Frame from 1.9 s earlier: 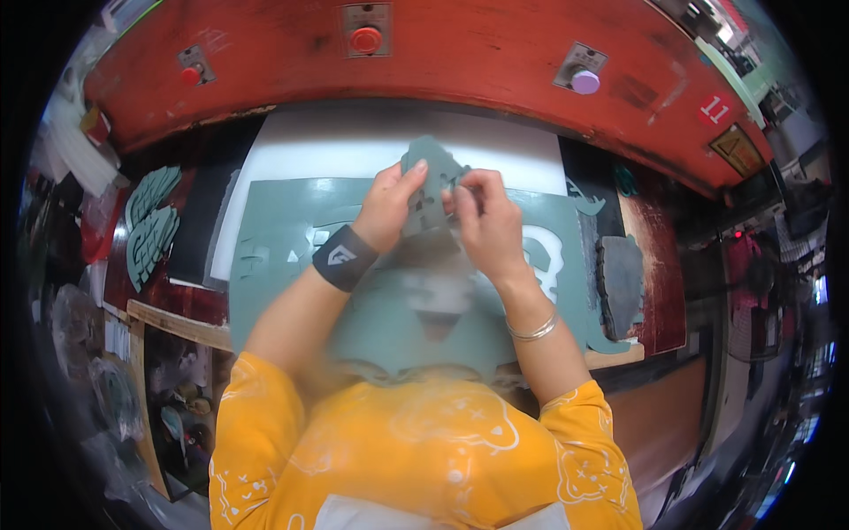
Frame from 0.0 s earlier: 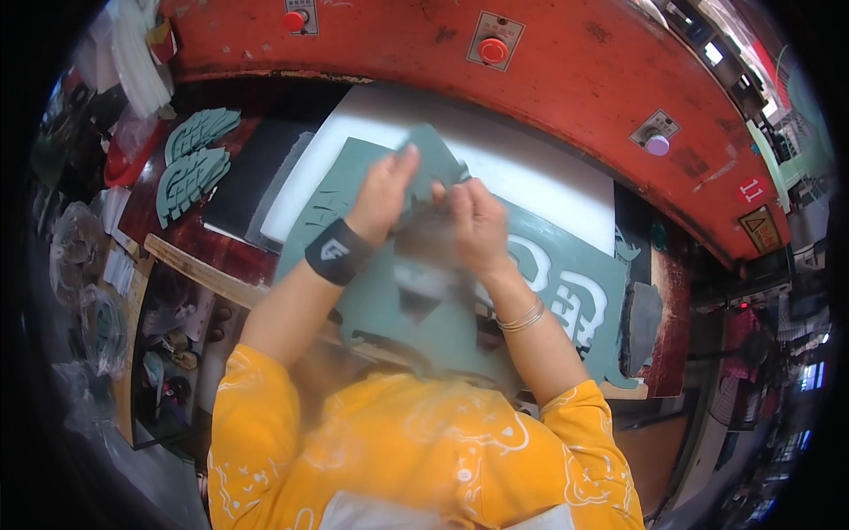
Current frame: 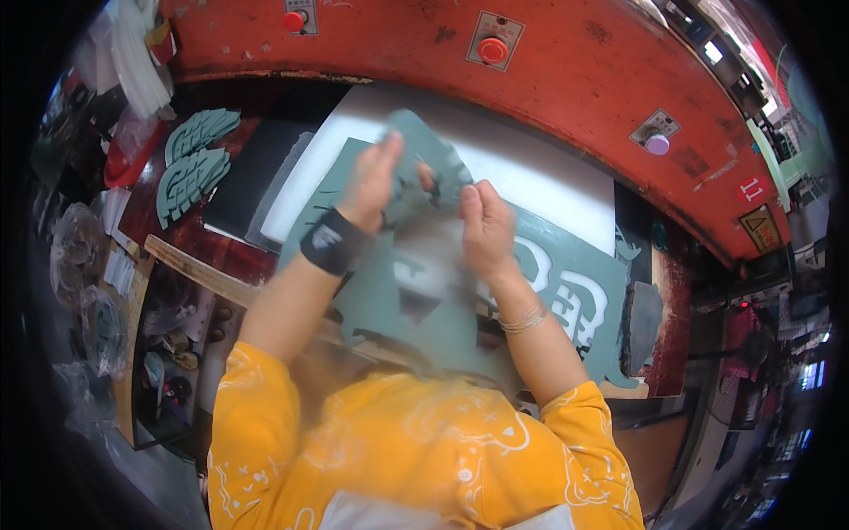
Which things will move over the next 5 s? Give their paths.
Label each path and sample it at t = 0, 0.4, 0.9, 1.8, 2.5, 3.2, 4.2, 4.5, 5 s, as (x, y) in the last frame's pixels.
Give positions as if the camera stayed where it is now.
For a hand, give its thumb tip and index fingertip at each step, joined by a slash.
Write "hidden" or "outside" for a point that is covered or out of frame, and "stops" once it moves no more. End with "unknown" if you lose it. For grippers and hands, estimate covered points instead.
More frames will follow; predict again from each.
bunch of green cut-out pieces: (422, 166) (324, 49) (342, 213) (307, 127) (343, 125) (348, 123) (227, 81) (241, 124) (203, 209)
green sheet full of cut-out holes: (444, 281) (444, 281) (444, 281) (444, 281) (435, 267) (431, 272) (394, 270) (394, 270) (436, 279)
left hand: (385, 134)/(412, 153) (309, 19)/(331, 26) (326, 286)/(355, 256) (285, 112)/(310, 111) (297, 94)/(316, 102) (292, 101)/(301, 112) (187, 44)/(213, 44) (219, 98)/(237, 89) (255, 229)/(242, 197)
right hand: (456, 198)/(462, 211) (457, 238)/(464, 247) (457, 238)/(468, 248) (312, 160)/(344, 139) (302, 213)/(329, 211) (313, 231)/(336, 233) (367, 166)/(366, 163) (460, 180)/(463, 178) (598, 303)/(609, 287)

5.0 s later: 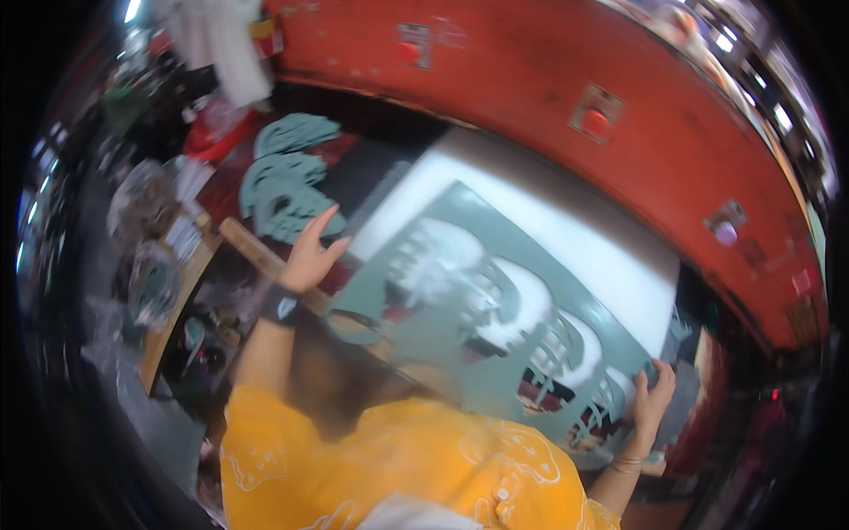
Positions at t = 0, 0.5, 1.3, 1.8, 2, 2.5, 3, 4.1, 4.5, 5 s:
green sheet full of cut-out holes: (497, 325) (516, 311) outside outside outside stops
smooth green sheet: hidden hidden hidden (154, 420) (154, 420) (154, 420) (157, 409) hidden outside outside
left hand: (341, 244)/(333, 210) (411, 178)/(422, 163) unknown
right hand: (641, 376)/(655, 363) (612, 435)/(618, 435) unknown

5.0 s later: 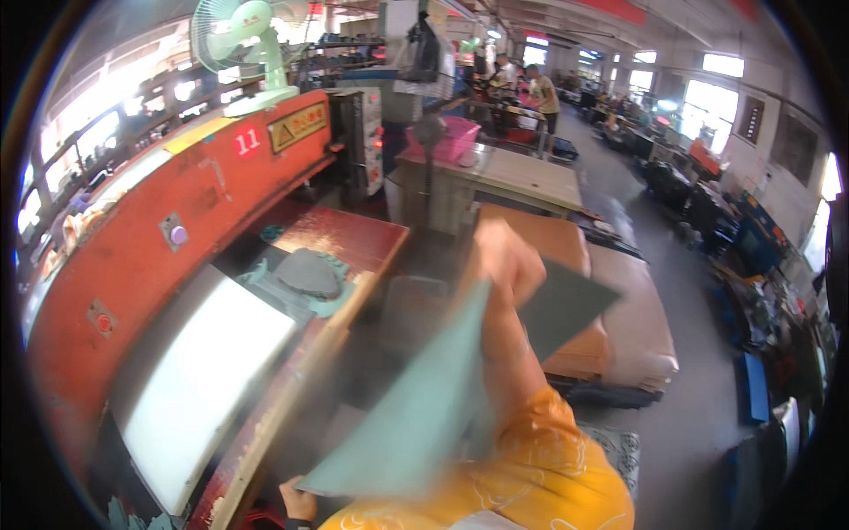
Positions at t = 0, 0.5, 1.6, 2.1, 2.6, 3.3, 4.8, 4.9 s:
smooth green sheet: (431, 397) (234, 400) (229, 388) (211, 373) (253, 424) stops
grey cutting die: (309, 273) (309, 273) (301, 268) (295, 266) (166, 372) (147, 413) hidden hidden
red sliding press table with wooden edge: (299, 378) (299, 378) (299, 378) (299, 378) (299, 378) (299, 378) (228, 473) (230, 472)
left hand: (313, 483)/(312, 478) outside (214, 435)/(190, 407) (191, 446)/(172, 419) (193, 459)/(184, 445) (180, 475)/(171, 469) (215, 482)/(218, 487) (216, 482)/(218, 487)
right hand: (486, 242)/(478, 260) (305, 312)/(305, 292) (304, 289)/(303, 259) (303, 287)/(301, 267) (185, 393)/(173, 369) (169, 439)/(150, 420) (231, 373)/(225, 359) (243, 435)/(230, 426)

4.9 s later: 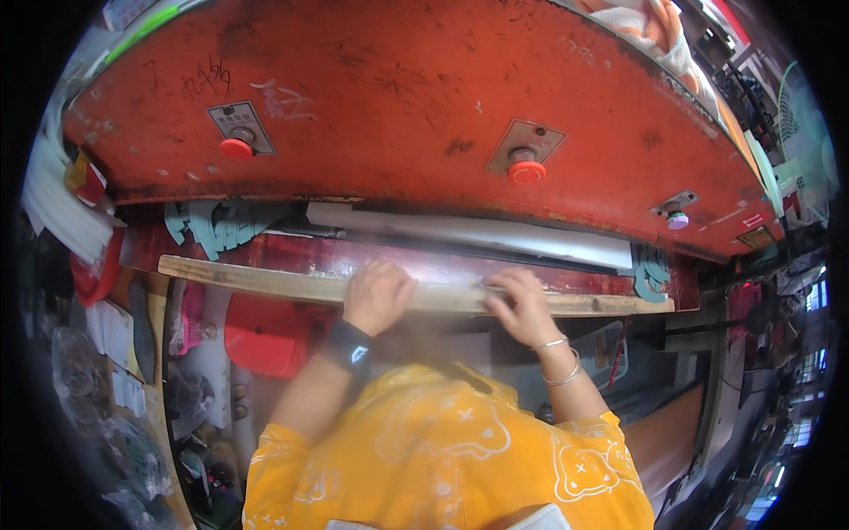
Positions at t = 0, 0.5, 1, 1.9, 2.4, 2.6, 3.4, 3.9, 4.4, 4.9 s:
grey cutting die: hidden hidden (394, 255) (483, 282) (478, 259) (478, 259) (484, 262) (487, 263) (488, 288) (560, 287)
red sliding press table with wooden edge: (431, 289) (424, 296) (405, 392) (405, 392) (455, 374) (475, 338) (488, 300) (466, 368) (475, 431) (475, 431)
left hand: (409, 281)/(402, 285) (410, 287)/(400, 290) (364, 301)/(337, 260) (405, 369)/(375, 320) (439, 389)/(444, 365) (450, 349)/(452, 335) (456, 305)/(455, 302) (452, 362)/(445, 359) (485, 369)/(455, 298) (481, 365)/(463, 311)
right hand: (499, 294)/(498, 274) (475, 322)/(476, 297) (371, 293)/(385, 239) (462, 332)/(469, 304) (653, 219)/(686, 221) (684, 183)/(710, 197) (510, 326)/(514, 302) (485, 276)/(510, 230) (469, 335)/(490, 291) (540, 329)/(554, 297)

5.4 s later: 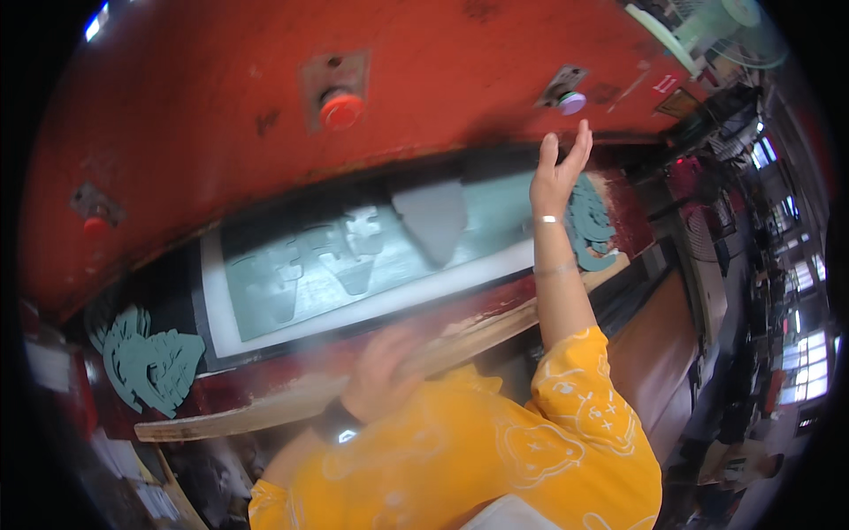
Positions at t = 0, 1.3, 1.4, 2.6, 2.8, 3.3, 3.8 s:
grey cutting die: (432, 219) (432, 219) (432, 219) (519, 293) (500, 299) (505, 294) (573, 279)
red sliding press table with wooden edge: (405, 358) (455, 354) (454, 357) (488, 437) stops
left hand: (415, 366)/(411, 330) (392, 370)/(380, 375) (395, 375)/(382, 381) (487, 386)/(490, 368) (475, 375)/(486, 371) (474, 382)/(476, 384) (448, 394)/(471, 377)
right hand: (542, 136)/(579, 121) (449, 344)/(444, 322) (452, 342)/(445, 318) (547, 352)/(543, 303) (525, 368)/(526, 323) (534, 365)/(535, 317) (624, 321)/(596, 288)

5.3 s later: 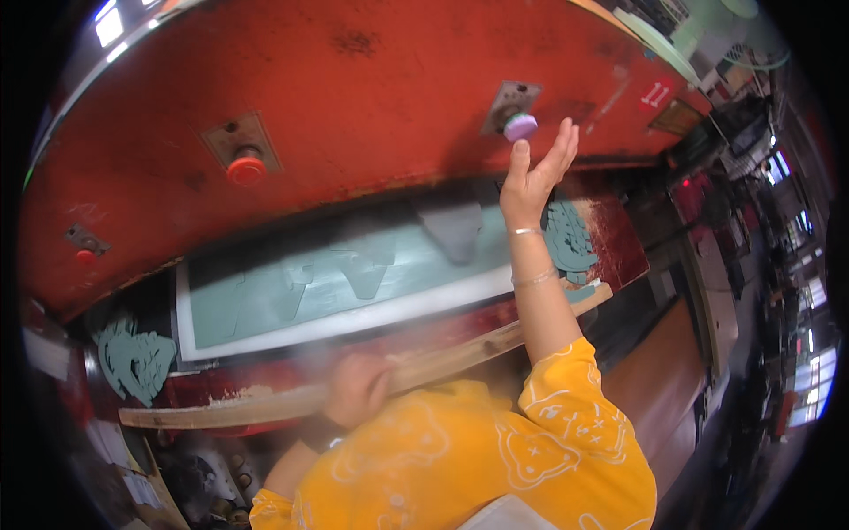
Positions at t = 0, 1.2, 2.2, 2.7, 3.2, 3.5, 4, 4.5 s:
smooth green sheet: (352, 272) (352, 272) (352, 272) (360, 363) (398, 384) stops
grey cutting die: (452, 229) (452, 229) (485, 333) (568, 327) (577, 333) (579, 346) stops
red sliding press table with wooden edge: (391, 360) (322, 345) (400, 443) stops
green slotted cut-out piece: hidden hidden (418, 314) (418, 314) (434, 335) (431, 316) (301, 181) (376, 356)
left hand: (385, 377)/(390, 369) (395, 370)/(390, 358) (493, 434)/(459, 387) (462, 435)/(485, 404) (509, 397)/(517, 377) (487, 366)/(494, 351) (277, 228)/(303, 197) (423, 475)/(446, 447)
right hand: (512, 143)/(566, 121) (480, 360)/(478, 347) (469, 406)/(485, 360) (585, 363)/(581, 327) (570, 376)/(574, 358) (495, 401)/(504, 389) (511, 383)/(513, 387) (515, 378)/(518, 383)

